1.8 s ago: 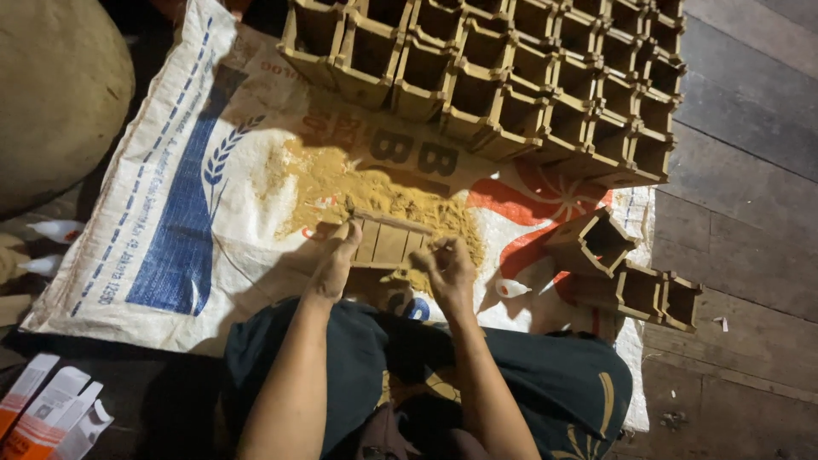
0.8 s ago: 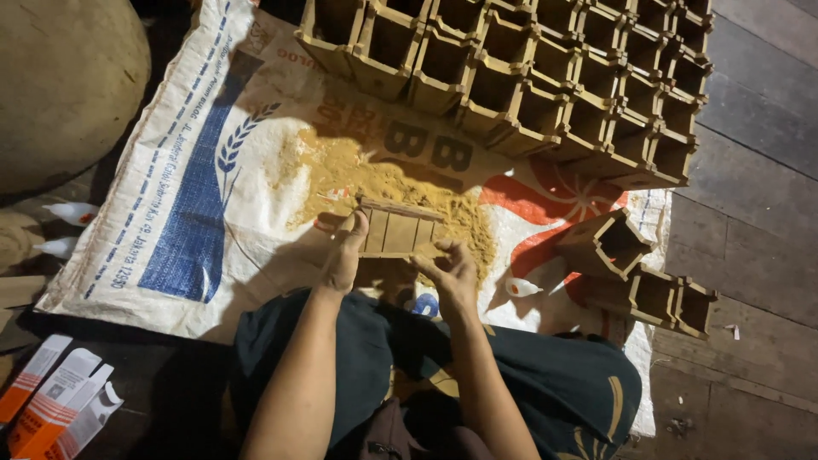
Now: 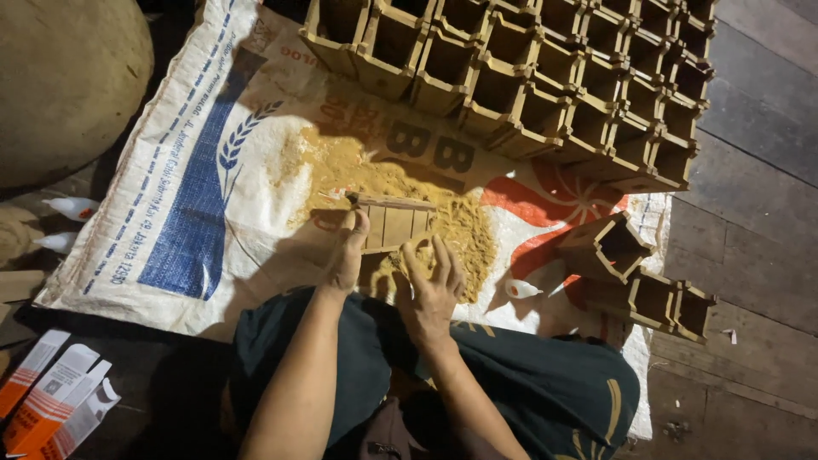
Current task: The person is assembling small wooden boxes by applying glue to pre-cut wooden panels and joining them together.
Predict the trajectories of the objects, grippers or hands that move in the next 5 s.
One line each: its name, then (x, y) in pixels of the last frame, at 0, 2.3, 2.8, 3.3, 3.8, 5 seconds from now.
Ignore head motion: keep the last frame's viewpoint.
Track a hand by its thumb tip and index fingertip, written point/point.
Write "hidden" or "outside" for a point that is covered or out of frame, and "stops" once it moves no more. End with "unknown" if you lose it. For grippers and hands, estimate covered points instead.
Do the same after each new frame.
small grooved wooden box: (392, 225) (403, 226) (408, 231) (411, 235) (410, 229) (413, 235)
left hand: (365, 206)/(365, 197) (387, 211)/(373, 224) (379, 205)/(392, 203) (384, 211)/(406, 204) (376, 212)/(381, 223) (388, 218)/(384, 233)
right hand: (396, 270)/(404, 247) (445, 262)/(445, 272) (390, 269)/(397, 253) (383, 275)/(388, 259) (437, 278)/(439, 283) (394, 279)/(402, 259)

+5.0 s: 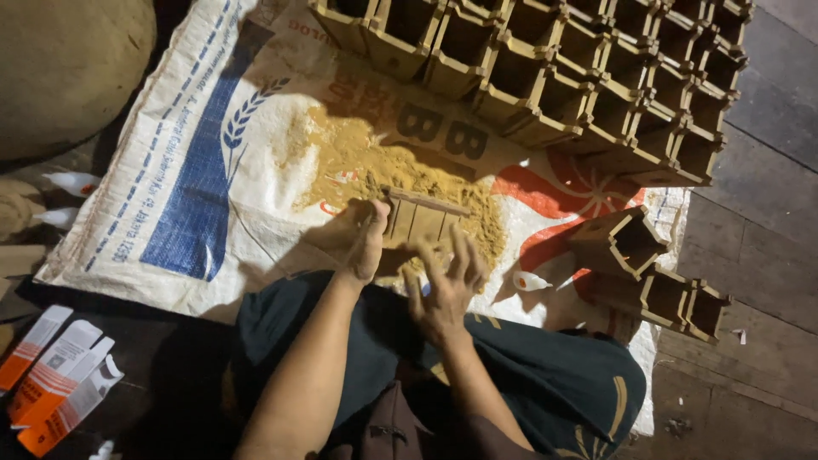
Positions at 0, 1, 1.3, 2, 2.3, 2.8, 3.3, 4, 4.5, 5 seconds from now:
left hand: (394, 203)/(390, 219) (391, 204)/(399, 214) (384, 201)/(397, 214) (387, 206)/(388, 212) (387, 209)/(390, 215) (394, 203)/(395, 218) (364, 208)/(354, 210) (381, 218)/(369, 224) (361, 209)/(346, 207) (393, 216)/(415, 200)
right hand: (399, 267)/(408, 246) (397, 276)/(402, 251) (420, 273)/(427, 250) (409, 281)/(413, 261) (464, 249)/(473, 236) (438, 261)/(473, 226) (447, 265)/(452, 265) (414, 231)/(423, 233) (439, 267)/(443, 261) (406, 243)/(405, 243)

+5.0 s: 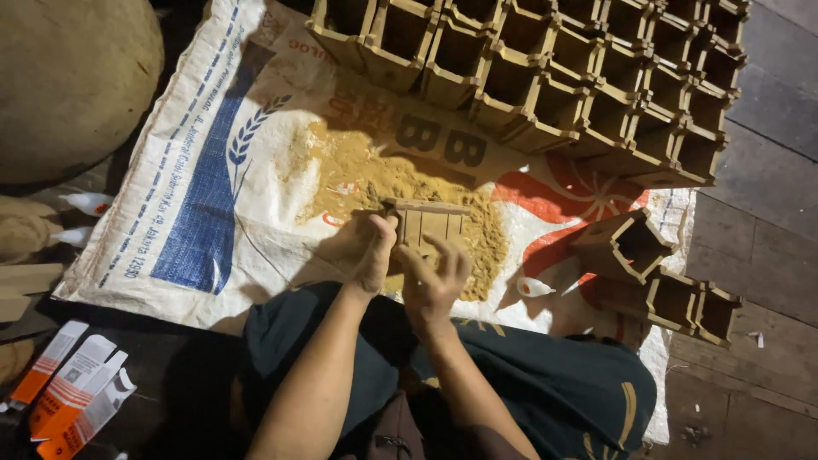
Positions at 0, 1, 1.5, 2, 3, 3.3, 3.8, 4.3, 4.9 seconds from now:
left hand: (394, 227)/(415, 211) (373, 218)/(399, 197) (372, 220)/(387, 203) (358, 221)/(387, 208) (379, 227)/(404, 215) (375, 225)/(397, 217) (370, 220)/(394, 206) (382, 226)/(404, 221) (381, 223)/(397, 227)
right hand: (406, 254)/(405, 253) (413, 276)/(394, 258) (435, 276)/(433, 266) (469, 269)/(472, 271) (456, 272)/(475, 253) (454, 274)/(475, 253) (459, 290)/(465, 287) (427, 270)/(430, 264) (427, 278)/(432, 265)

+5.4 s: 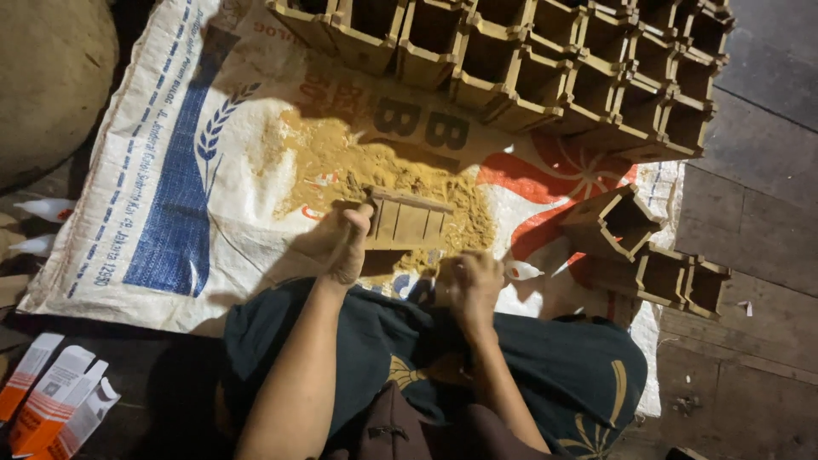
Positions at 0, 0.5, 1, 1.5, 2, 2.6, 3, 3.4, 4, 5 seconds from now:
small grooved wooden box: (406, 221) (415, 229) (419, 234) (417, 234) (415, 233) (412, 223) (414, 225) (412, 223) (404, 214) (415, 225)
left hand: (357, 211)/(385, 200) (372, 216)/(394, 218) (376, 221)/(392, 207) (372, 212)/(391, 202) (374, 218)/(389, 200) (380, 212)/(404, 204) (365, 213)/(391, 197) (359, 209)/(393, 193) (365, 206)/(383, 181) (386, 210)/(411, 192)
right hand: (442, 268)/(449, 264) (420, 258)/(445, 243) (422, 260)/(459, 238) (423, 254)/(457, 236) (423, 252)/(458, 227) (460, 258)/(464, 251) (456, 258)/(461, 263) (398, 266)/(397, 250) (443, 272)/(446, 264) (396, 270)/(392, 249)

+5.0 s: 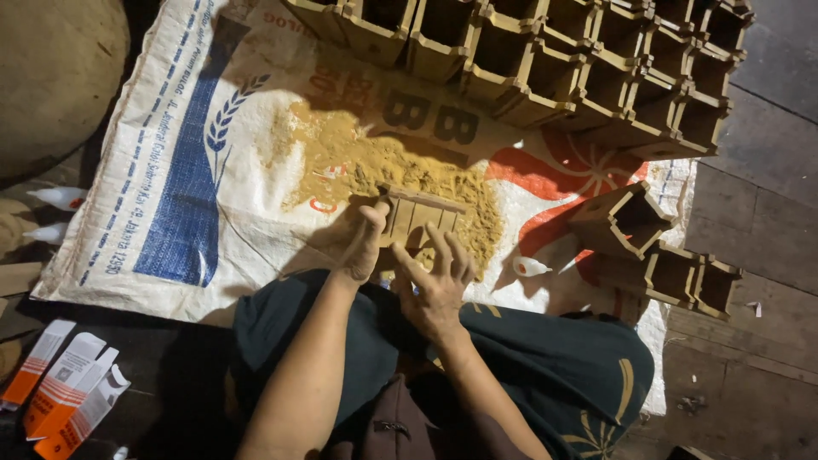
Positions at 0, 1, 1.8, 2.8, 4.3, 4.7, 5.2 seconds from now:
small white glue bottle: (529, 267) (529, 267) (529, 267) (529, 269) (430, 260) (408, 263) (403, 264)
left hand: (390, 204)/(416, 186) (378, 207)/(399, 186) (366, 205)/(383, 187) (355, 205)/(381, 216) (362, 200)/(402, 179) (358, 201)/(390, 182) (352, 199)/(382, 182)
right hand: (400, 265)/(396, 244) (461, 265)/(464, 267) (403, 246)/(422, 233) (506, 265)/(548, 266) (426, 270)/(439, 256) (411, 270)/(416, 259) (409, 269)/(411, 260)

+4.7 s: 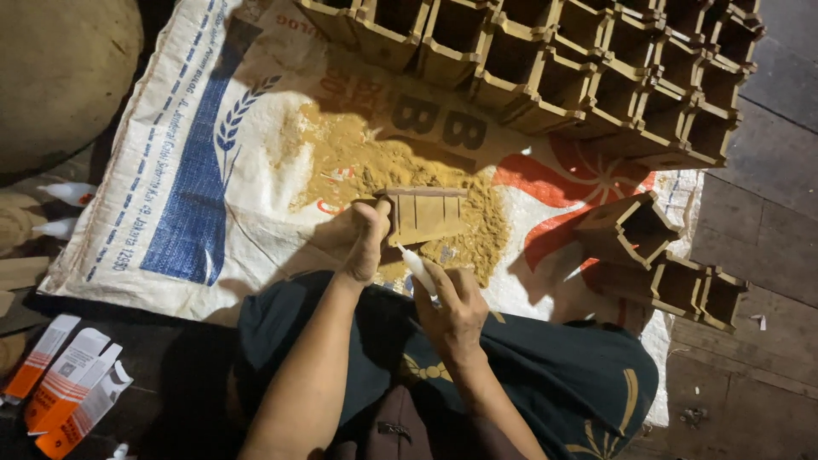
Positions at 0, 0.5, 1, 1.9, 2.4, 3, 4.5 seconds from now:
small white glue bottle: (418, 268) (414, 269) (413, 271) (412, 271) (414, 269) (426, 268) (456, 263)
right hand: (419, 275)/(425, 264) (417, 273)/(420, 265) (414, 275)/(418, 266) (414, 276)/(416, 268) (416, 274)/(419, 268) (425, 271)/(428, 265) (456, 268)/(461, 261)

